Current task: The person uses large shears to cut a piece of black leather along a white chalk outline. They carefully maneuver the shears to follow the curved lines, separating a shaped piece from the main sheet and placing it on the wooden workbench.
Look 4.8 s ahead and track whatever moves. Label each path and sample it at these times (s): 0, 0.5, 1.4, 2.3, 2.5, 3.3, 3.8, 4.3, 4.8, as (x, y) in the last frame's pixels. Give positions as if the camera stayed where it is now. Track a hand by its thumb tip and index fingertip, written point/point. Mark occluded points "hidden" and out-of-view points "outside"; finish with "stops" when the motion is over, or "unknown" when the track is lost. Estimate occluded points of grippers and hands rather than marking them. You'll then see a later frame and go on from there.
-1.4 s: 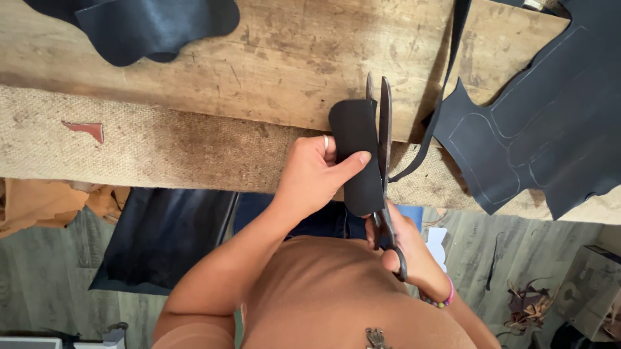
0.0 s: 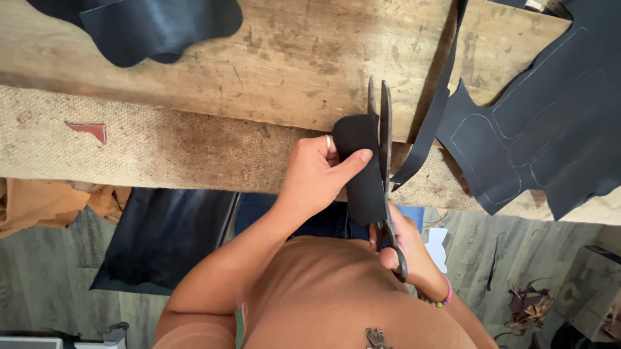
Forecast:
small rounded black leather piece: (362, 169) (362, 166) (364, 175) (364, 182) (364, 182) (363, 187) (363, 187) (364, 191) (357, 184)
left hand: (368, 155)/(355, 170) (371, 148)/(348, 169) (367, 149)/(357, 161) (363, 148)/(357, 157) (364, 149)/(357, 159) (365, 150)/(363, 153) (366, 148)/(364, 150) (364, 151)/(364, 153) (352, 155)/(351, 148)
right hand: (394, 259)/(361, 210) (386, 269)/(375, 231) (387, 268)/(373, 226) (387, 266)/(371, 225) (383, 265)/(372, 225) (384, 267)/(369, 224) (376, 262)/(369, 226) (383, 260)/(364, 211) (378, 241)/(375, 210)

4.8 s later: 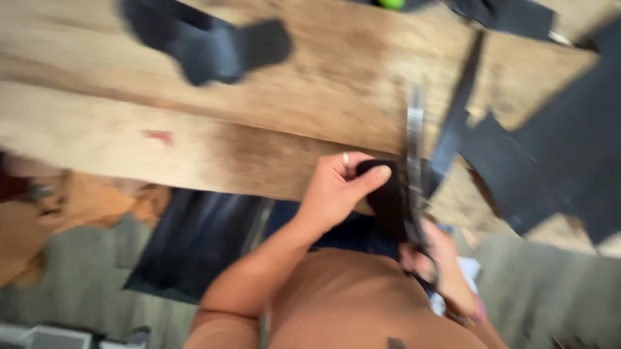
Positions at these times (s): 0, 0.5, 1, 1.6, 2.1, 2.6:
large metal shears: (414, 194) (527, 203) (608, 287) outside hidden hidden
small rounded black leather piece: (385, 199) (258, 53) stops
long black leather strip: (458, 111) (458, 111) (493, 76) outside outside hidden
left hand: (382, 170)/(381, 164) (255, 90)/(222, 63) (459, 171)/(488, 143) outside outside unknown
right hand: (404, 255)/(401, 226) (481, 267)/(473, 232) (508, 275)/(542, 281) (565, 312)/(583, 319) (531, 243)/(518, 260) (523, 268)/(535, 272)

